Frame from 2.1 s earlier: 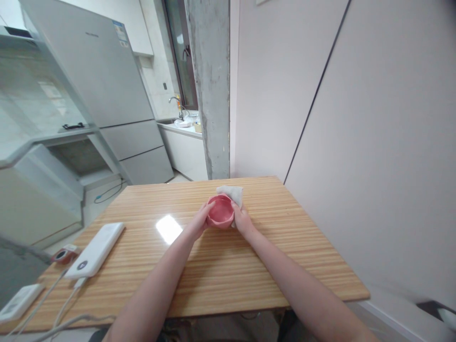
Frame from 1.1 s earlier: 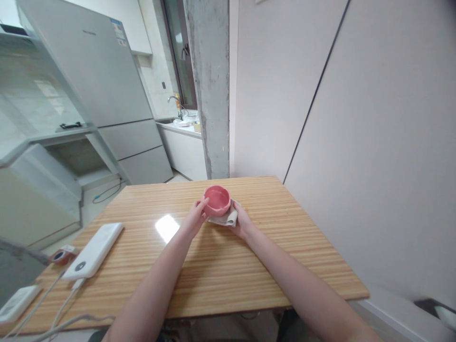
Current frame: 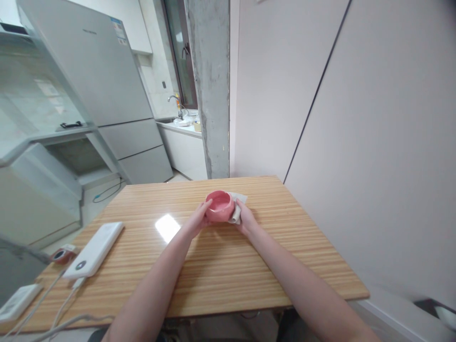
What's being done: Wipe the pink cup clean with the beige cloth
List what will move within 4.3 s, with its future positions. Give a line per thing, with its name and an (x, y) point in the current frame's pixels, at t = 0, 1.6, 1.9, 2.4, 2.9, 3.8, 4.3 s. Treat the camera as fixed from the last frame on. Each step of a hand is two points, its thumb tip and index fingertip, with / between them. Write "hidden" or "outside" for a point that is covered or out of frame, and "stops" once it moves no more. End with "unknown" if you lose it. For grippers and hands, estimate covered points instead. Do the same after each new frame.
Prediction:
pink cup: (219, 206) (220, 204) (250, 187) (278, 190) stops
beige cloth: (237, 208) (219, 231) (218, 225) (216, 222) (219, 222) (216, 215) (212, 209)
left hand: (213, 200)/(216, 202) (211, 198)/(215, 198) (226, 213)/(227, 214) (225, 240)/(226, 231) (216, 209)/(216, 208) (188, 209)/(187, 211) (188, 199)/(186, 189)
right hand: (233, 200)/(227, 199) (218, 222)/(220, 212) (246, 197)/(250, 196) (270, 195)/(273, 193) (237, 200)/(238, 197) (243, 211)/(240, 192) (237, 211)/(231, 204)

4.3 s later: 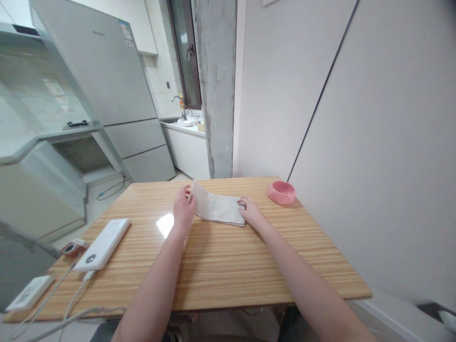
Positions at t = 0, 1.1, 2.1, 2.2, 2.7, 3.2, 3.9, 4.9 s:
pink cup: (281, 192) (281, 192) (281, 192) (281, 192) (281, 191) (230, 200) (153, 197) (152, 202)
beige cloth: (218, 207) (296, 230) (300, 230) (300, 230) (300, 230) (300, 230) (300, 230) (229, 219)
left hand: (193, 198)/(191, 187) (229, 216)/(229, 221) (225, 222)/(230, 219) (225, 222)/(229, 219) (222, 217)/(222, 220) (224, 215)/(222, 195) (165, 200)/(162, 201) (206, 199)/(208, 196)
right hand: (241, 210)/(235, 204) (305, 222)/(295, 219) (225, 219)/(215, 213) (224, 219)/(214, 213) (272, 197)/(279, 191) (231, 210)/(231, 205) (240, 206)/(238, 198) (242, 198)/(239, 192)

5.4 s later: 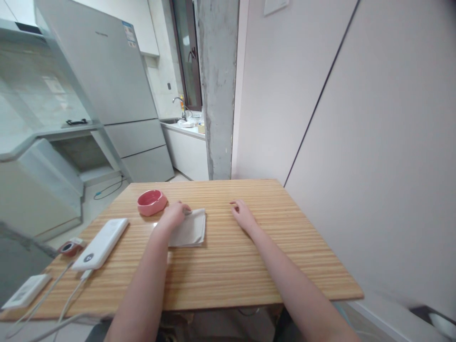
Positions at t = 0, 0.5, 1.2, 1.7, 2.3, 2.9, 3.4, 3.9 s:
pink cup: (152, 202) (152, 202) (152, 202) (152, 202) (164, 197) (222, 204) (225, 209) (229, 210)
beige cloth: (187, 229) (125, 235) (136, 234) (136, 234) (136, 234) (136, 234) (136, 234) (141, 231)
left hand: (181, 215)/(190, 212) (166, 205)/(168, 198) (231, 212)/(234, 209) (212, 201)/(215, 200) (174, 199)/(170, 201) (226, 215)/(221, 215) (206, 205)/(208, 198) (174, 211)/(173, 207)
right hand: (234, 209)/(229, 205) (236, 207)/(232, 204) (231, 210)/(224, 206) (229, 208)/(225, 205) (232, 205)/(228, 207) (227, 207)/(227, 195) (229, 206)/(232, 209) (240, 198)/(233, 205)

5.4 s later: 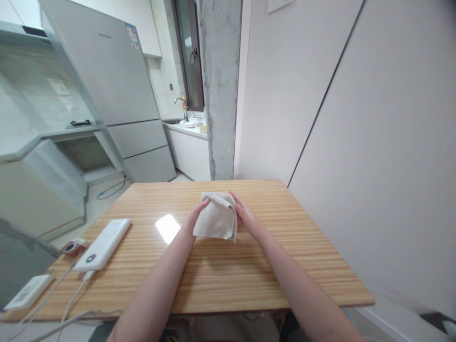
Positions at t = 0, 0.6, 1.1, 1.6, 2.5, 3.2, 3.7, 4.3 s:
pink cup: hidden (233, 211) (232, 210) (218, 201) (219, 201) stops
beige cloth: (217, 217) (244, 193) (232, 210) (226, 208) stops
left hand: (211, 199)/(221, 203) (227, 212)/(230, 208) (227, 209)/(228, 200) (219, 202)/(207, 192) (220, 204)/(213, 189) (220, 203)/(212, 189) (222, 203)/(211, 190) (225, 205)/(212, 191)
right hand: (233, 202)/(229, 193) (246, 198)/(242, 193) (226, 219)/(231, 216) (226, 218)/(218, 208) (221, 218)/(217, 213) (220, 221)/(215, 215) (223, 220)/(216, 214) (225, 221)/(217, 212)

